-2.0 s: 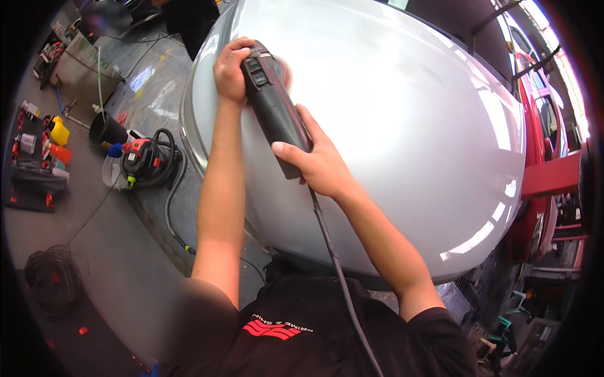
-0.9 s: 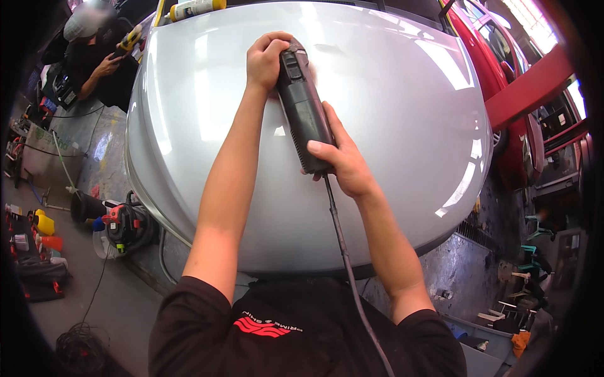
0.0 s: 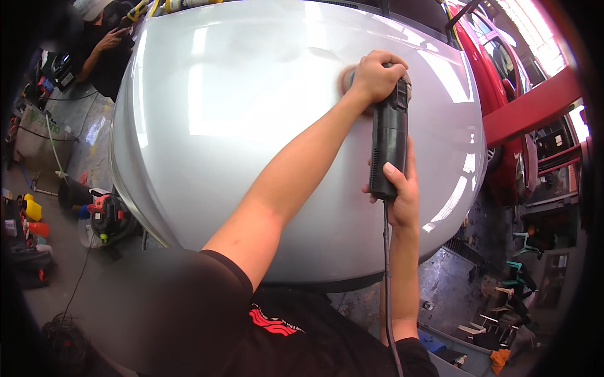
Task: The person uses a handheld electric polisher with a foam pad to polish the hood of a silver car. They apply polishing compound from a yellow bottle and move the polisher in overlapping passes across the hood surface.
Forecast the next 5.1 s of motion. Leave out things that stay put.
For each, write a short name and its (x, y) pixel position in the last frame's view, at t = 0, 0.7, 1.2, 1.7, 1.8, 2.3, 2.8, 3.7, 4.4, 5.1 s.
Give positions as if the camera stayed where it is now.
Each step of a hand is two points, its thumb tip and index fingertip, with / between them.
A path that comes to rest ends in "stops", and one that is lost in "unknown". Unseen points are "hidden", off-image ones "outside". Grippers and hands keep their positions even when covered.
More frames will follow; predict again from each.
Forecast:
black electric polisher: (390, 130) (424, 141) (410, 112) (358, 82) (328, 77) (209, 94) (156, 105) (272, 89) (341, 90) (248, 76)
left hand: (399, 70)/(402, 68) (443, 98)/(443, 98) (424, 63)/(423, 63) (355, 17)/(360, 19) (321, 11)/(329, 13) (189, 39)/(198, 33) (132, 63)/(140, 54) (264, 26)/(276, 23) (342, 29)/(351, 29) (235, 23)/(249, 17)
right hand: (387, 164)/(403, 135) (424, 163)/(425, 148) (416, 131)/(411, 117) (362, 100)/(364, 81) (326, 94)/(335, 73) (193, 121)/(222, 87) (140, 133)/(173, 93) (254, 119)/(291, 91) (328, 108)/(350, 89) (234, 112)/(274, 83)

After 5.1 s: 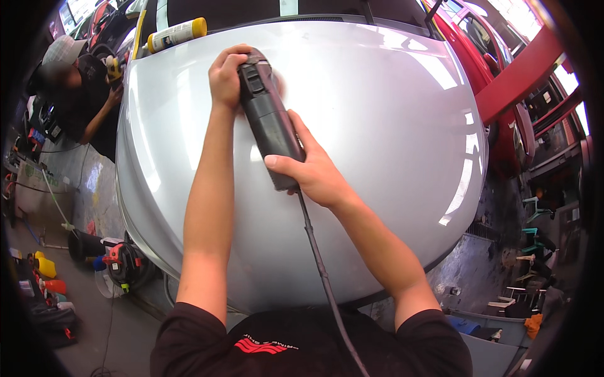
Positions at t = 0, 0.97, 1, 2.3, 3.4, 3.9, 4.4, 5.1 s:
black electric polisher: (267, 115) (370, 104) (369, 104) (372, 108) (410, 93) (409, 83) (370, 70) (351, 66)
left hand: (239, 57)/(251, 47) (384, 96)/(345, 90) (382, 94)/(341, 89) (382, 97)/(345, 95) (420, 80)/(383, 69) (419, 71)/(387, 55) (378, 56)/(341, 46) (356, 52)/(320, 44)
right hand: (270, 161)/(294, 118) (377, 140)/(382, 106) (376, 140)/(381, 105) (378, 141)/(385, 113) (418, 107)/(415, 95) (421, 88)/(410, 87) (382, 76)/(375, 71) (362, 74)/(359, 67)

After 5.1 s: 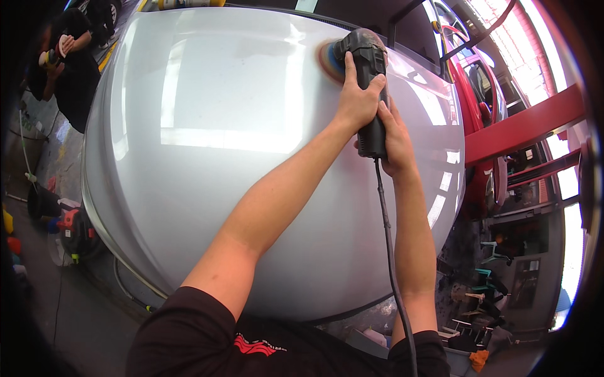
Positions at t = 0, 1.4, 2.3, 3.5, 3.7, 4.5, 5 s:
black electric polisher: (371, 90) (416, 121) (382, 100) (263, 57) (240, 51) (184, 38) (173, 71)
left hand: (382, 78)/(344, 55) (432, 116)/(402, 87) (395, 55)/(382, 39) (248, 0)/outside outside outside (140, 26)/(145, 18)
right hand: (383, 102)/(377, 92) (430, 131)/(415, 131) (397, 108)/(379, 107) (262, 52)/(260, 58) (232, 43)/(232, 56) (164, 35)/(176, 40) (153, 70)/(166, 65)

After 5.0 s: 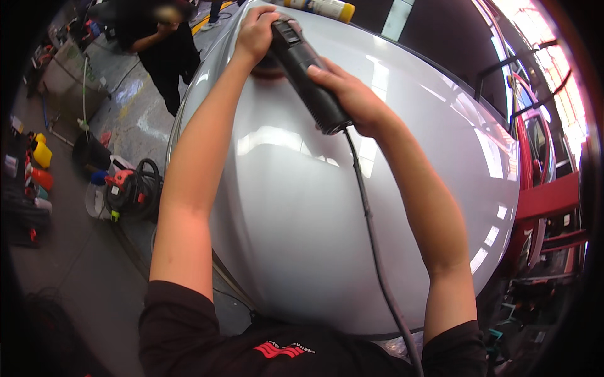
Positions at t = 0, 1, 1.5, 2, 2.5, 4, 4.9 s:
black electric polisher: (306, 74) (283, 60) (418, 105) (480, 130) (489, 124) (501, 133) (490, 120)
left hand: (269, 14)/(271, 8) (257, 9)/(268, 3) (421, 42)/(410, 40) (328, 51)/(305, 30) (293, 53)/(274, 33) (260, 46)/(253, 30) (307, 54)/(285, 32)
right hand: (307, 68)/(304, 66) (281, 89)/(310, 63) (421, 136)/(440, 105) (472, 148)/(481, 140) (480, 130)/(485, 134) (496, 140)/(497, 146) (486, 135)/(489, 134)

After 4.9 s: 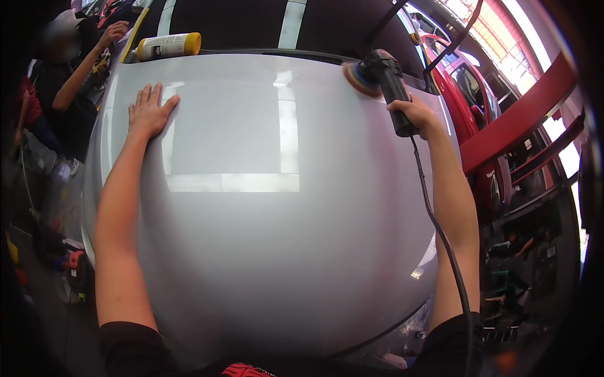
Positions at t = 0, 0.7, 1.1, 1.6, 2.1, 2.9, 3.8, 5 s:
black electric polisher: (390, 88) (382, 72) (380, 73) (390, 82) (377, 72) (366, 62) (350, 56) (329, 50)
left hand: (175, 98)/(155, 83) (196, 98)/(165, 77) unknown
right hand: (388, 106)/(396, 103) (383, 108)/(383, 92) (382, 106)/(388, 94) (386, 104)/(395, 99) (379, 106)/(385, 92) (389, 128)/(378, 86) (371, 133)/(352, 80) (354, 118)/(332, 72)

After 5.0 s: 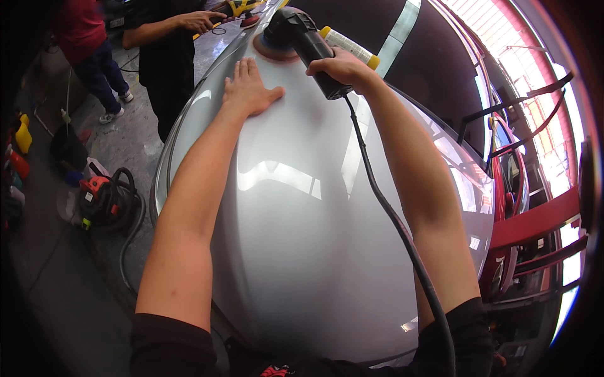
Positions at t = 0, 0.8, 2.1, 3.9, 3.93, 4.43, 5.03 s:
black electric polisher: (310, 47) (320, 53) (304, 60) (252, 56) (248, 56) (244, 75) (300, 95)
left hand: (280, 91)/(247, 58) (248, 74)/(222, 50) (231, 66)/(219, 49) (223, 52)/(216, 44) (216, 49)/(210, 42) (242, 38)/(246, 36) (305, 53)/(311, 53)
right hand: (307, 73)/(317, 62) (317, 75)/(333, 68) (296, 78)/(317, 73) (255, 77)/(276, 68) (243, 76)/(265, 65) (234, 96)/(260, 81) (287, 112)/(310, 97)

